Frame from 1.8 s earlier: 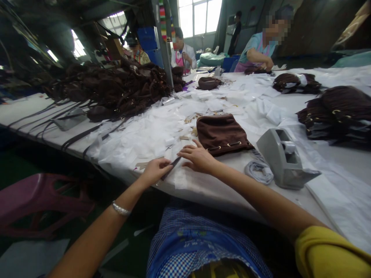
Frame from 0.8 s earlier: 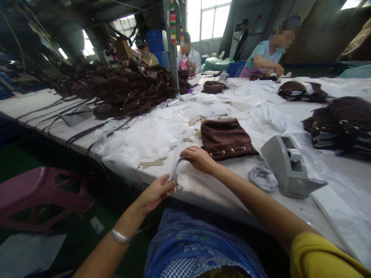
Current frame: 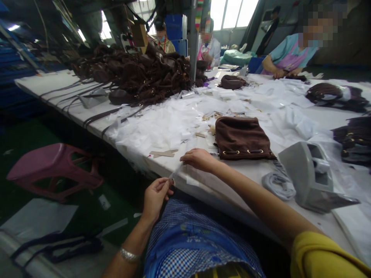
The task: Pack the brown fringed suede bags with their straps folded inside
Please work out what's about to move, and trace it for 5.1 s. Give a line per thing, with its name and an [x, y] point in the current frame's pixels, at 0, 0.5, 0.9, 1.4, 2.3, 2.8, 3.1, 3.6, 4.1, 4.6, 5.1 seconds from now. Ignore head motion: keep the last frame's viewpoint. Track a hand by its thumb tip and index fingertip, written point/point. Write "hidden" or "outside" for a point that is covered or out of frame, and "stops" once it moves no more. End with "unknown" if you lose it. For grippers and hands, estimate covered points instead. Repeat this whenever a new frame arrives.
plastic-wrapped bag strap: [176, 169] [172, 163] [171, 165] [167, 168] [173, 163] [180, 165] [190, 169] [203, 173] [207, 172] [207, 172] [210, 170]
left hand: [170, 180]/[170, 179] [164, 177]/[161, 174] [162, 174]/[159, 170] [156, 173]/[153, 165] [169, 180]/[172, 176] [172, 168]/[171, 161] [191, 167]/[189, 173] [202, 178]/[205, 179] [205, 179]/[207, 175] [204, 182]/[206, 179] [205, 175]/[206, 180]
right hand: [185, 163]/[181, 162] [184, 161]/[182, 162] [182, 163]/[178, 164] [173, 168]/[170, 168] [170, 171]/[170, 174] [183, 176]/[183, 176] [197, 181]/[193, 177] [213, 182]/[203, 175] [221, 173]/[221, 170] [221, 172]/[220, 167] [220, 177]/[212, 170]

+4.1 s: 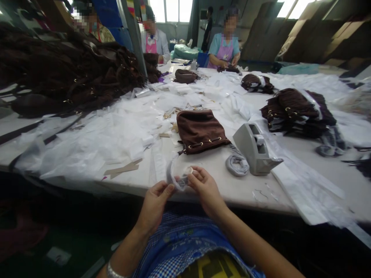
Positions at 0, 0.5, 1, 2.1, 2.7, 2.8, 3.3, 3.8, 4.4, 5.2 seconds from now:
small cardboard strip: hidden hidden hidden hidden hidden hidden hidden hidden [159, 130] [165, 125]
left hand: [175, 185]/[177, 180] [175, 188]/[177, 183] [174, 181]/[177, 184] [180, 178]/[179, 174] [178, 179]/[174, 172] [177, 179]/[173, 172] [175, 180]/[175, 176] [176, 180]/[177, 176] [175, 178]/[177, 174] [174, 175]/[176, 173]
right hand: [189, 174]/[189, 169] [189, 173]/[188, 166] [190, 178]/[180, 173] [194, 184]/[185, 179] [182, 179]/[179, 186] [180, 179]/[178, 185] [181, 164]/[181, 171] [209, 130]/[205, 129] [165, 136]/[164, 133] [170, 125]/[173, 126]

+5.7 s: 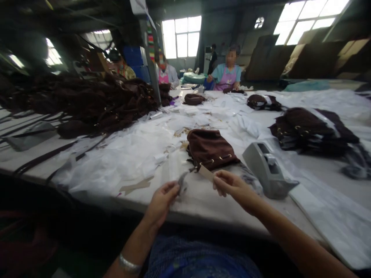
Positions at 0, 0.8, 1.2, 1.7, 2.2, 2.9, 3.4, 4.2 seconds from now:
plastic-wrapped bag strap: [181, 184] [189, 187] [188, 186] [191, 186] [191, 187] [194, 189] [192, 186] [190, 185]
small cardboard strip: [206, 173] [201, 194] [197, 197] [198, 196] [197, 196] [199, 196] [195, 193] [192, 190]
left hand: [180, 188]/[180, 184] [189, 190]/[184, 185] [188, 191]/[184, 184] [191, 192]/[187, 185] [191, 191]/[185, 186] [194, 193]/[189, 189] [191, 193]/[185, 185] [189, 191]/[183, 182]
right hand: [215, 180]/[212, 182] [210, 197]/[206, 202] [204, 198]/[200, 204] [202, 197]/[197, 201] [200, 199]/[193, 193] [201, 197]/[198, 201] [197, 192]/[193, 197] [194, 190]/[191, 191]

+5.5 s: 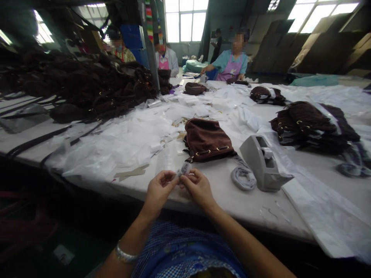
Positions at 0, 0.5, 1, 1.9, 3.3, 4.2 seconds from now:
left hand: [180, 178]/[176, 175] [182, 181]/[182, 181] [181, 176]/[178, 171] [176, 174]/[176, 171] [181, 179]/[178, 175] [185, 178]/[180, 172]
right hand: [182, 176]/[185, 175] [187, 177]/[184, 178] [184, 172]/[184, 173] [182, 175]/[182, 175] [182, 177]/[185, 179] [195, 183]/[193, 185]

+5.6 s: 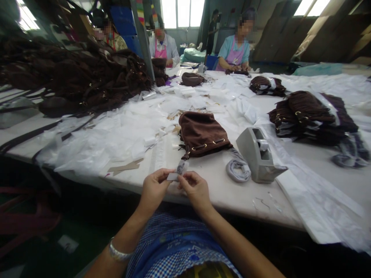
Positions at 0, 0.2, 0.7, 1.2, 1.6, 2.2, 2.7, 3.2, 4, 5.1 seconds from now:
plastic-wrapped bag strap: [180, 170] [181, 169] [178, 171] [179, 170] [179, 167] [183, 162] [184, 163] [181, 167] [182, 167] [187, 169]
small cardboard strip: [173, 177] [174, 177] [172, 177] [171, 176] [174, 174] [178, 172] [181, 170] hidden hidden hidden
left hand: [175, 178]/[176, 172] [172, 173]/[176, 170] [174, 177]/[172, 171] [173, 177]/[171, 173] [171, 174]/[173, 169] [179, 185]/[179, 159] [179, 171]/[175, 159] [184, 175]/[178, 167] [183, 177]/[178, 169] [185, 181]/[182, 172]
right hand: [179, 176]/[181, 178] [179, 177]/[181, 178] [178, 179]/[180, 181] [178, 179]/[179, 180] [176, 175]/[177, 178] [182, 172]/[178, 172] [186, 171]/[182, 170] [191, 171]/[187, 170] [301, 160]/[291, 162] [186, 179]/[187, 184]

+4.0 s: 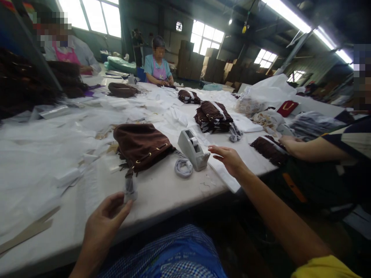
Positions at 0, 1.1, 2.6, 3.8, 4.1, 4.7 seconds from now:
brown fringed suede bag: [143, 146] [143, 146] [143, 146] [150, 132] [149, 174] [144, 158]
plastic-wrapped bag strap: [130, 189] [135, 190] [128, 193] [92, 172] [95, 172] [100, 171]
left hand: [132, 202]/[124, 195] [133, 205]/[128, 197] [131, 205]/[122, 199] [122, 128]/[126, 123] [117, 123]/[109, 126] [124, 186]/[118, 174]
right hand: [212, 147]/[209, 150] [132, 202]/[136, 207] [128, 204]/[132, 189] [175, 122]/[170, 121] [169, 129]/[170, 131] [170, 169]/[171, 156]

